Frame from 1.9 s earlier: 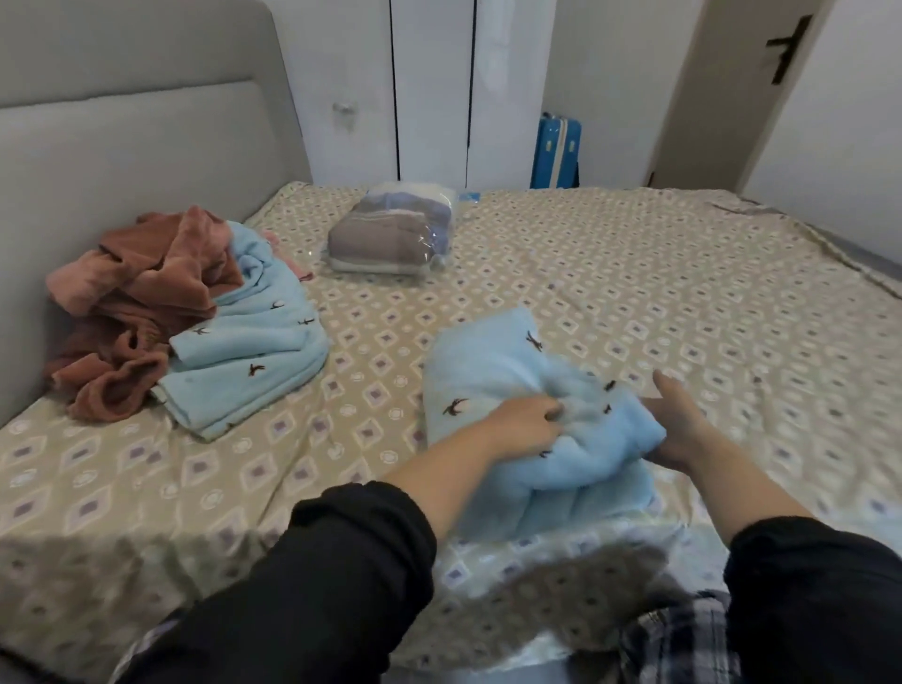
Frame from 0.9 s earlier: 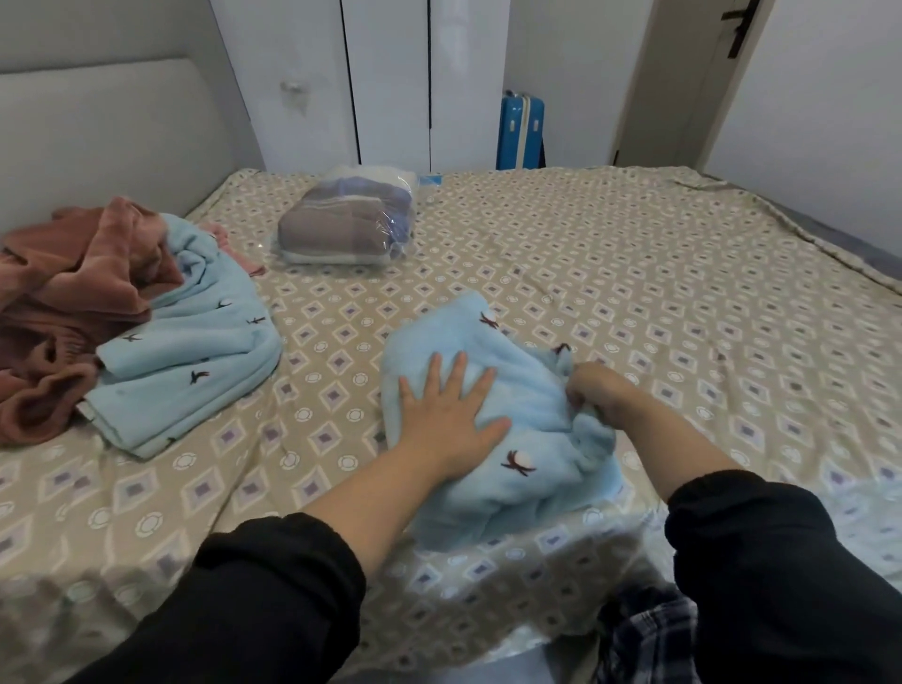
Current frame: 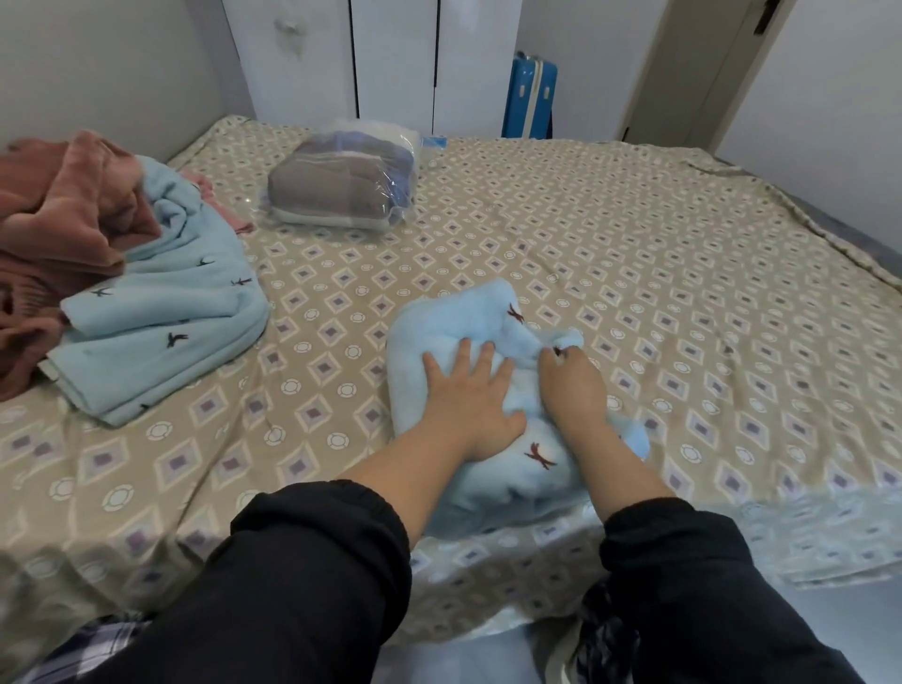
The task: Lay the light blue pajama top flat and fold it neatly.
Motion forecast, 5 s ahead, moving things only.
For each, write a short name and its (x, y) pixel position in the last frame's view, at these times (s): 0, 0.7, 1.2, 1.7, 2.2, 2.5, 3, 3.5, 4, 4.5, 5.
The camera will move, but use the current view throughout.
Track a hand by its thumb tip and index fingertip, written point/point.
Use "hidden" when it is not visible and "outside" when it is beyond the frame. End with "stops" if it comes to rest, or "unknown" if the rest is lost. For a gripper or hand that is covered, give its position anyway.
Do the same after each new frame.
light blue fleece pajama top: (505, 409) (497, 407) (500, 409) (501, 407) (505, 410) (502, 408) (493, 389) (465, 328) (490, 349) (504, 317) (498, 318)
left hand: (519, 406)/(507, 353) (515, 408)/(501, 350) (516, 406)/(504, 351) (515, 431)/(507, 375) (511, 424)/(504, 369) (511, 423)/(503, 369) (475, 401)/(464, 345) (402, 385)/(348, 281) (462, 393)/(461, 300) (463, 312)/(458, 291) (489, 308)/(489, 279)
right hand: (551, 353)/(553, 370) (554, 329)/(551, 346) (561, 312)/(551, 327) (557, 341)/(555, 371) (551, 373)/(593, 389) (551, 373)/(585, 391) (534, 330)/(572, 316) (500, 346)/(461, 287) (510, 392)/(499, 314) (505, 314)/(525, 295) (502, 300)/(519, 272)

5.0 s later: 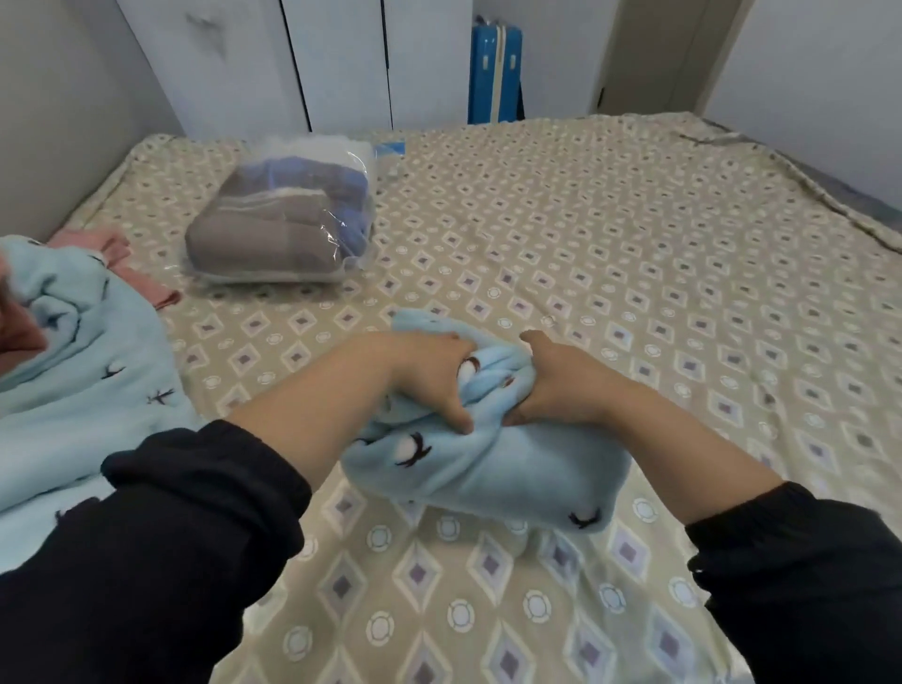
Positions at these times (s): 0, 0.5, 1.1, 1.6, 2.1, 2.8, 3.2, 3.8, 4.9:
light blue fleece pajama top: (490, 430) (488, 422) (751, 305) outside outside outside outside outside outside
left hand: (477, 427)/(472, 367) (456, 442)/(467, 392) (644, 333)/(644, 280) outside outside outside outside outside outside
right hand: (493, 413)/(509, 357) (511, 441)/(517, 418) (862, 360)/(880, 315) outside outside outside outside outside outside

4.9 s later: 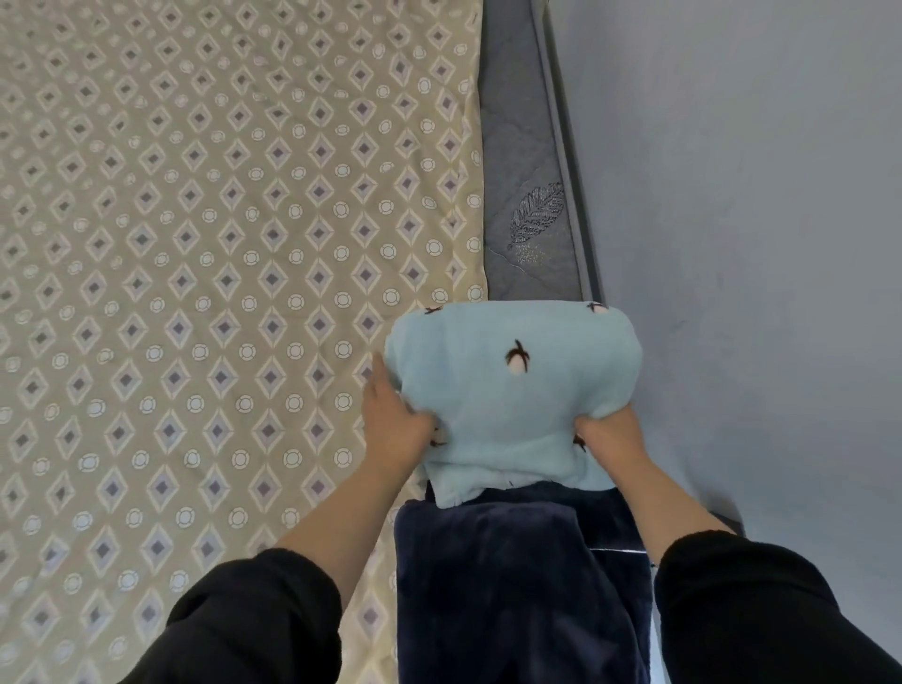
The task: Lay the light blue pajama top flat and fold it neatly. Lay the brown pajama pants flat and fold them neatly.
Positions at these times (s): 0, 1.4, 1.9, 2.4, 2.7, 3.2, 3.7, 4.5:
light blue fleece pajama top: (513, 395) (477, 395) stops
left hand: (430, 413)/(386, 357) (365, 492)/(323, 385) unknown
right hand: (578, 424)/(573, 410) (444, 488)/(479, 381) unknown

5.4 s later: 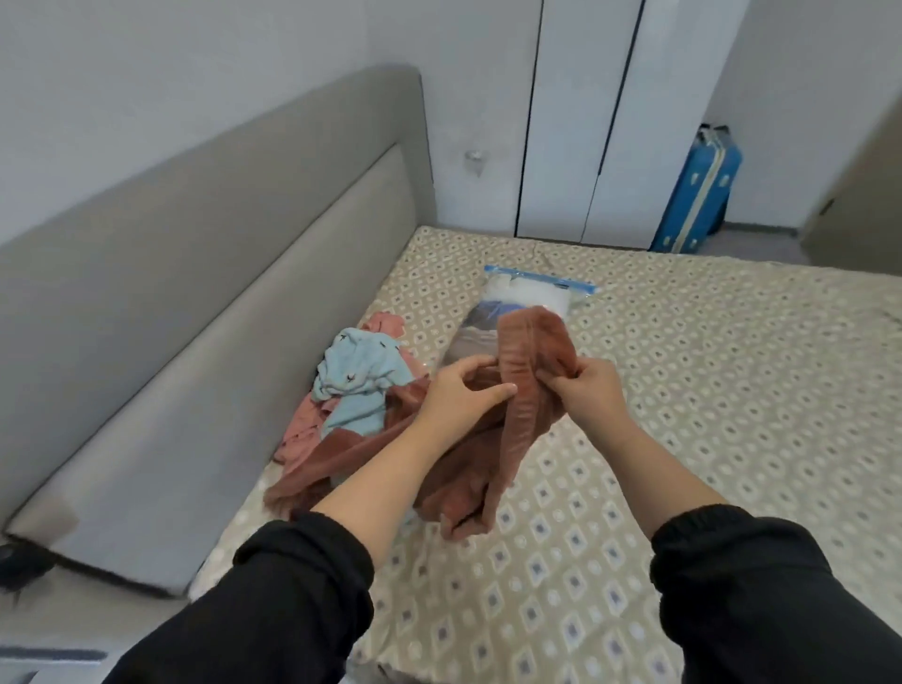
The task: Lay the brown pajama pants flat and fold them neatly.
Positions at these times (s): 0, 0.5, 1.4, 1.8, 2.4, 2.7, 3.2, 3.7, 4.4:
brown fleece pajama pants: (486, 430) (820, 451) (507, 542) (514, 539) (515, 535) (513, 549) (511, 586) (510, 573) (503, 586)
left hand: (513, 390)/(506, 367) (857, 298)/(886, 287) (441, 537)/(443, 510) (485, 559)/(487, 528) (500, 602)/(498, 548) (454, 613)/(463, 609) (459, 678)/(455, 662) (543, 651)/(536, 603) (534, 640)/(534, 603)
right hand: (536, 375)/(541, 379) outside (497, 527)/(513, 510) (516, 565)/(523, 538) (524, 564)/(523, 564) (522, 601)/(526, 603) (509, 665)/(522, 660) (616, 609)/(651, 595) (633, 649)/(646, 669)

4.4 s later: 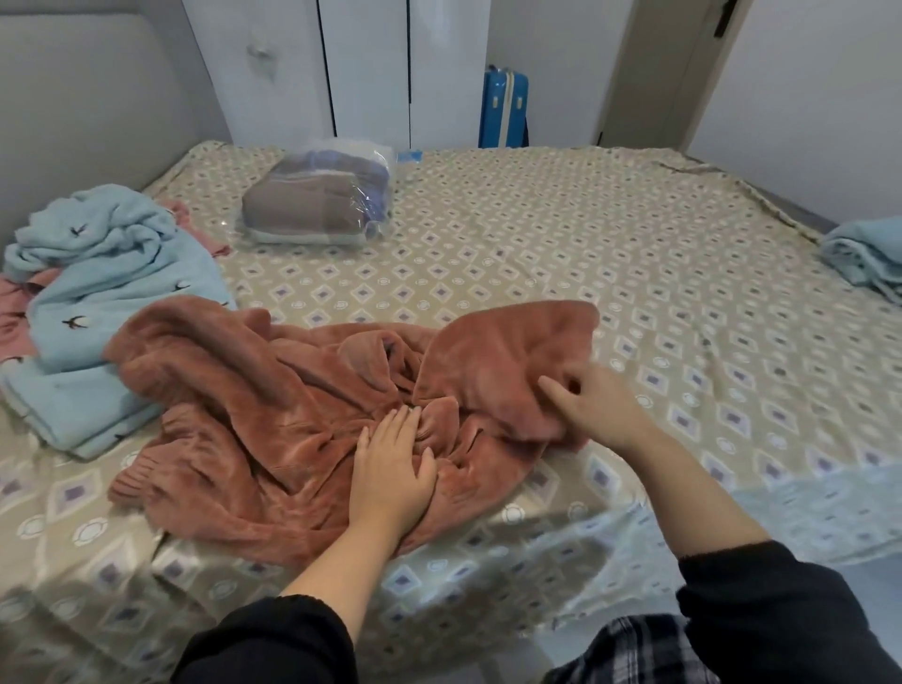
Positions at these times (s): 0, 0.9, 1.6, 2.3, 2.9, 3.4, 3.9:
brown fleece pajama pants: (374, 416) (404, 433) (397, 424) (408, 407) (417, 346) (402, 371) (394, 390)
left hand: (425, 446)/(415, 403) (417, 440)/(412, 406) (420, 440)/(410, 399) (427, 328)/(418, 296) (500, 300)/(494, 257) (462, 339)/(462, 335) (203, 451)/(153, 404)
right hand: (545, 378)/(565, 398) (573, 366)/(613, 430) (603, 316)/(670, 281) (571, 342)/(621, 314) (630, 278)/(656, 235) (517, 327)/(521, 309) (330, 460)/(337, 415)

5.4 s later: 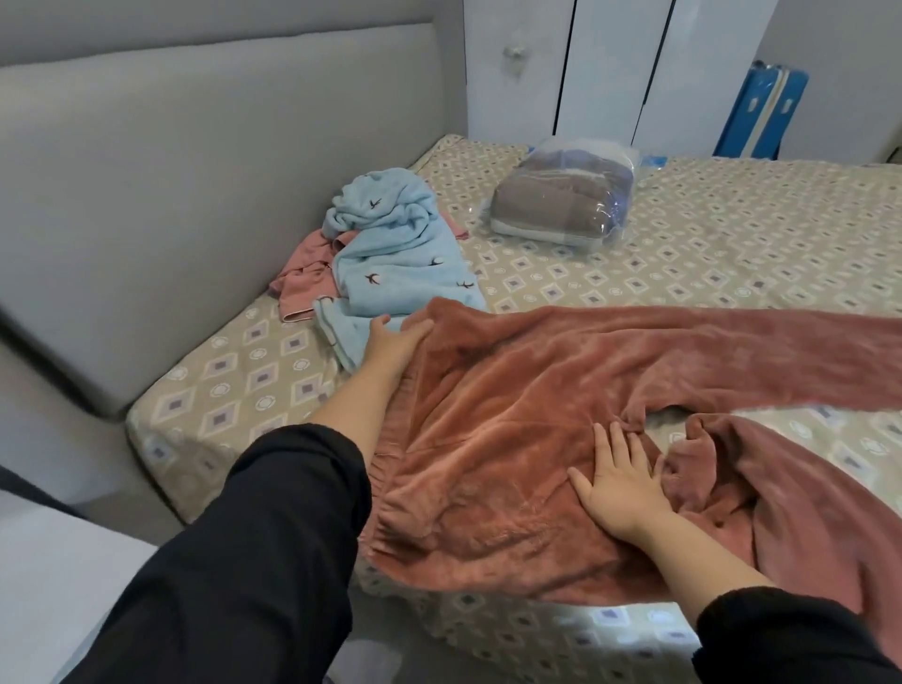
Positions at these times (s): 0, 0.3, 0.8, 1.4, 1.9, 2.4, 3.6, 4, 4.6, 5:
brown fleece pajama pants: (620, 430) (617, 437) (624, 452) (632, 456) (660, 453) (678, 454) (798, 457) (754, 456) (706, 471) (706, 471)
left hand: (431, 323)/(393, 316) (412, 343)/(391, 288) (548, 446)/(547, 406) (694, 511)/(689, 445) (770, 515)/(752, 454) (788, 541)/(786, 476) outside outside (729, 605)/(787, 555) (644, 533)/(645, 487)
right hand: (569, 462)/(597, 422) (568, 462)/(596, 422) (701, 467)/(692, 437) outside outside outside outside outside (853, 564)/(828, 513) (765, 530)/(751, 485)

